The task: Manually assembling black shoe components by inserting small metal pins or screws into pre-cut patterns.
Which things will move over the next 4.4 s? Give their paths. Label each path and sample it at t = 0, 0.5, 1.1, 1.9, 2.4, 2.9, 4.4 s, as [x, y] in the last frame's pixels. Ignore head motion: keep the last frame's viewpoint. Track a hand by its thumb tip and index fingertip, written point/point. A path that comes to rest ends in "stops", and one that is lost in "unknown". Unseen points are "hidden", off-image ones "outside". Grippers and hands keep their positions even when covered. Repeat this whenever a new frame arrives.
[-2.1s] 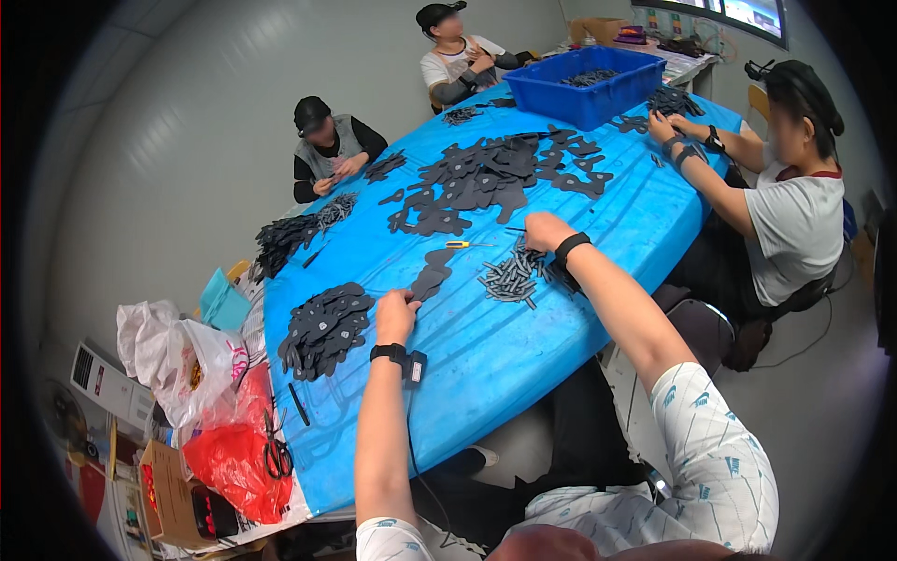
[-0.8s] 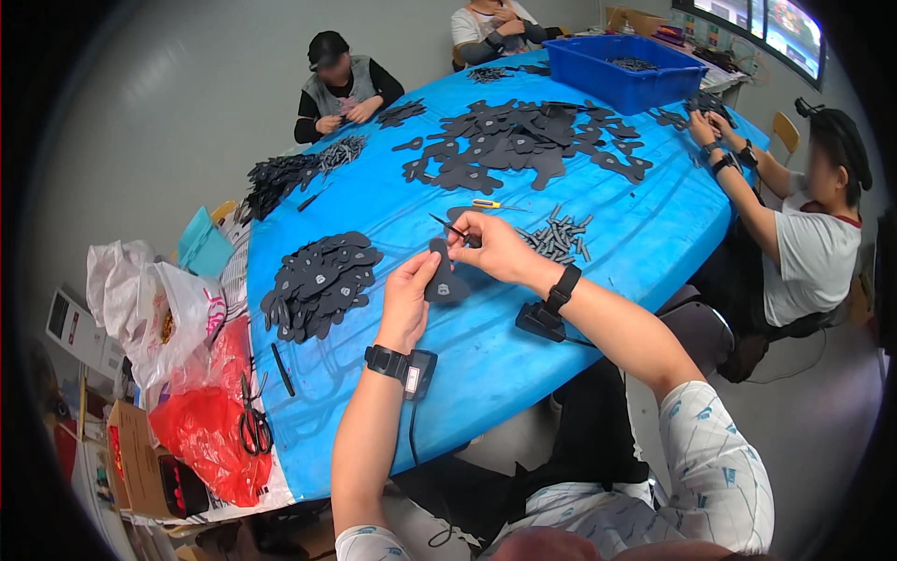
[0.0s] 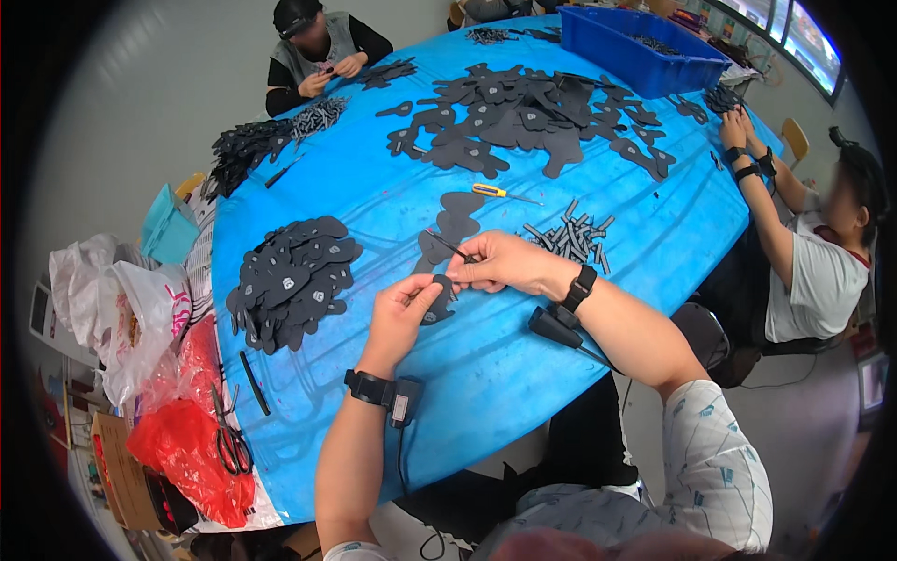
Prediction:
black fabric cutout with white logo: [439, 302] [447, 316] [449, 306] [456, 306] [431, 294] stops
black-handled screwdriver: [462, 255] [468, 261] [465, 250] [461, 256] [459, 251] [448, 273] [439, 274]
left hand: [438, 286]/[447, 283] [447, 292]/[456, 292] [439, 279]/[450, 269] [445, 282]/[452, 274] [418, 270]/[422, 266] [405, 270]/[406, 260] [409, 272]/[405, 254]
right hand: [454, 273]/[454, 280] [464, 279]/[461, 288] [451, 264]/[453, 271] [452, 269]/[456, 265] [455, 261]/[449, 250] [449, 285]/[438, 266] [447, 284]/[434, 266]

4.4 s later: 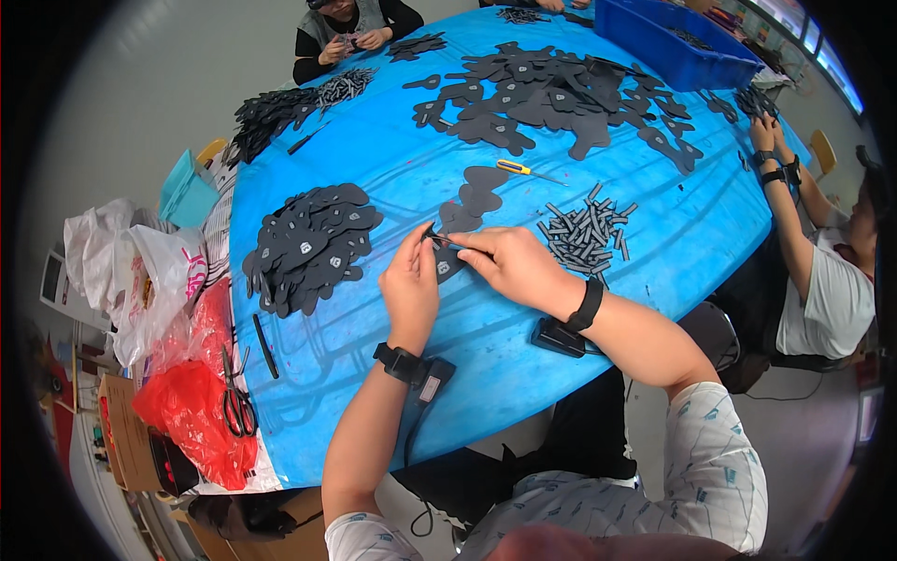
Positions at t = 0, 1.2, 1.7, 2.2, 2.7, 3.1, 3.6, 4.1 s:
black fabric cutout with white logo: [444, 261] [443, 254] [470, 232] [461, 223] [459, 222] stops
black-handled screwdriver: [460, 245] [483, 234] [499, 205] [481, 240] [480, 237] [479, 241] stops
left hand: [430, 241]/[428, 224] [418, 242]/[416, 227] [464, 262]/[467, 254] [461, 260]/[466, 245] [460, 258]/[469, 245] [448, 251]/[465, 243] [452, 253]/[466, 246] [460, 257]/[469, 245]
right hand: [467, 256]/[456, 237] [463, 252]/[467, 236] [478, 221]/[484, 203] [469, 256]/[475, 249] [469, 250]/[475, 246] [469, 253]/[473, 252] [471, 257]/[475, 251] [470, 253]/[475, 245]

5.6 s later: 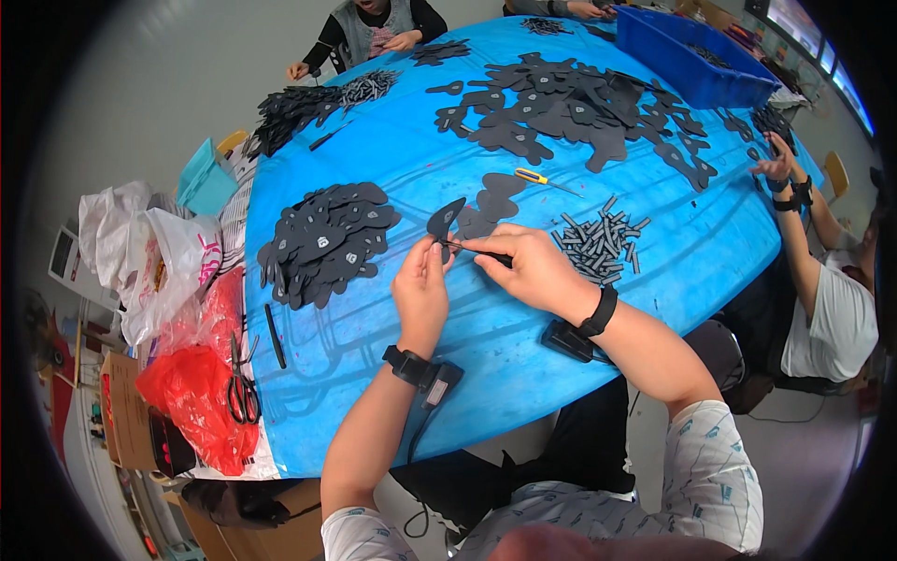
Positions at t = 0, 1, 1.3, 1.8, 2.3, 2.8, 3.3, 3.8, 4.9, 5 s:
black fabric cutout with white logo: [444, 224] [422, 227] [415, 225] [403, 221] [437, 229] [442, 254] [461, 254] stops
black-handled screwdriver: [485, 254] [452, 250] [454, 251] hidden hidden hidden [504, 257] stops
left hand: [438, 247]/[440, 232] [413, 240]/[407, 230] unknown
right hand: [487, 263]/[470, 245] [457, 258]/[453, 250] [458, 258]/[455, 255] [473, 257]/[473, 244] [491, 264]/[490, 234] [485, 259]/[489, 232] [710, 278]/[746, 235] [560, 535]/[602, 449] [558, 385]/[546, 332] [566, 372]/[559, 312]

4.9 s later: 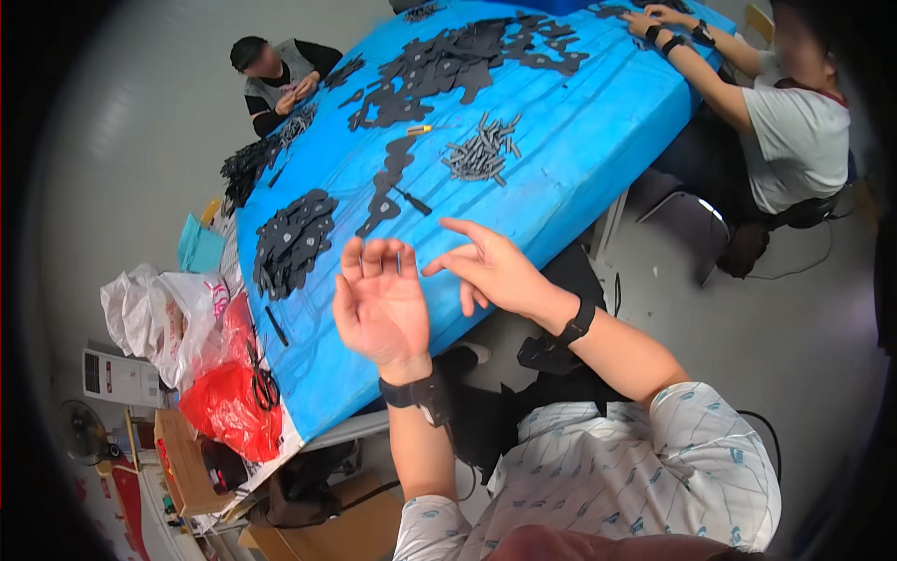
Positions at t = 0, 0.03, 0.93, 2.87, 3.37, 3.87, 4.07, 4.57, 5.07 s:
left hand: [330, 284]/[348, 242] [336, 283]/[353, 243] [278, 330]/[284, 245] [258, 467]/[284, 466] [343, 383]/[354, 396] [377, 311]/[392, 270] [423, 288]/[423, 268] [418, 302]/[424, 296] [420, 305]/[425, 307]
right hand: [445, 268]/[438, 237] [451, 257]/[446, 220] [655, 176]/[539, 144] [699, 384]/[694, 379] [610, 291]/[648, 267] [494, 194]/[465, 206] [478, 229]/[481, 242] [474, 239]/[493, 261] [476, 241]/[494, 264]

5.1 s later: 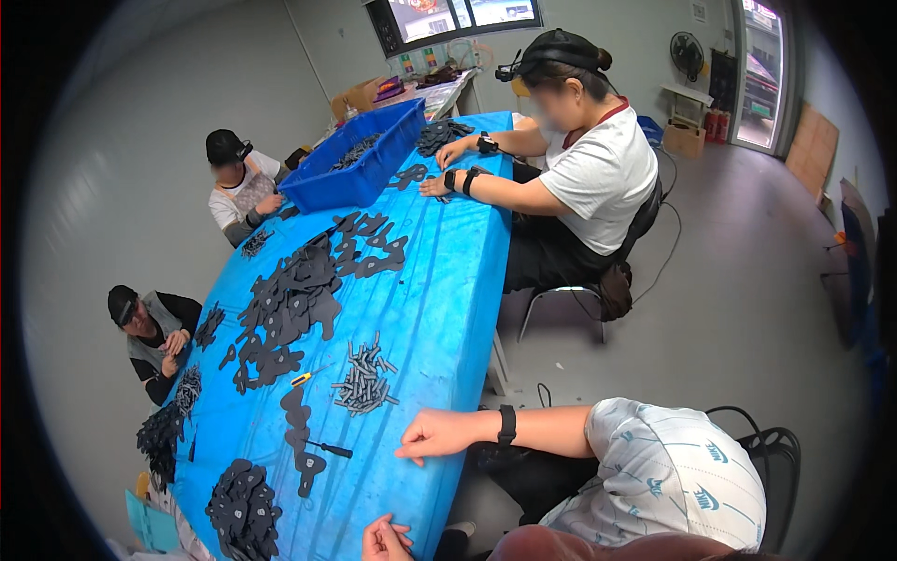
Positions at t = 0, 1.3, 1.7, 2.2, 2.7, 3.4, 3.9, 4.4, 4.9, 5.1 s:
left hand: [386, 525]/[392, 523] [444, 506]/[401, 484] [470, 484]/[441, 454] [436, 481]/[443, 476] [437, 516]/[447, 526] outside outside outside outside outside
right hand: [399, 455]/[426, 463] [415, 486]/[379, 413] [600, 291]/[452, 223] [570, 541]/[384, 547] outside outside outside outside/[517, 554] [530, 509]/[515, 503] outside

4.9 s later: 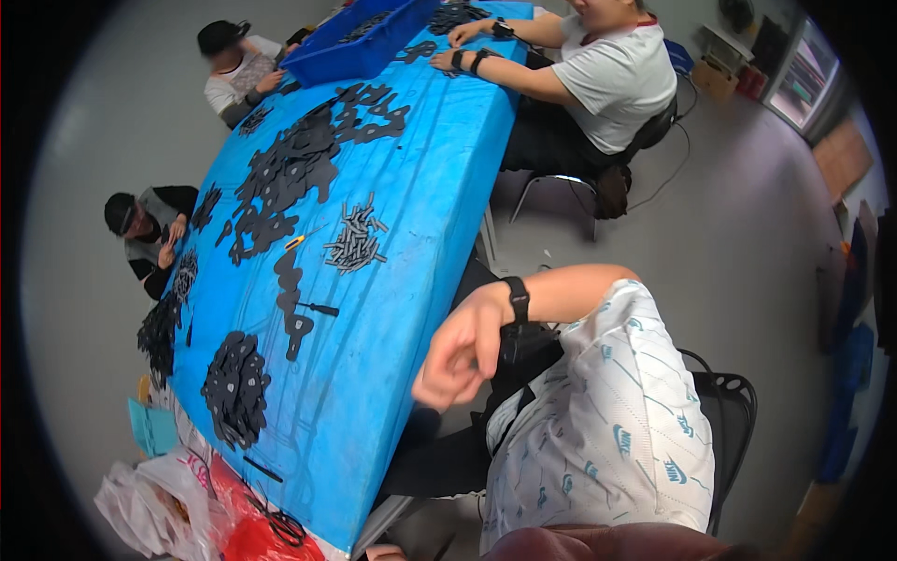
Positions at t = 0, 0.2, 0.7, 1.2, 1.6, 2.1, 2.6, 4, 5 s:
left hand: [414, 508]/[407, 485] [417, 495]/[402, 462] [429, 467]/[396, 435] [384, 449]/[358, 426] [346, 440]/[337, 357] [384, 338]/[348, 290] [403, 365]/[386, 322] [229, 344]/[227, 290] [264, 329]/[266, 270]
right hand: [496, 379]/[483, 371] [492, 446]/[467, 441] [465, 432]/[426, 427] [451, 386]/[407, 415] [412, 304]/[365, 419] [424, 448]/[321, 402] [377, 425]/[320, 354] [365, 338]/[335, 343] [348, 355]/[356, 356]

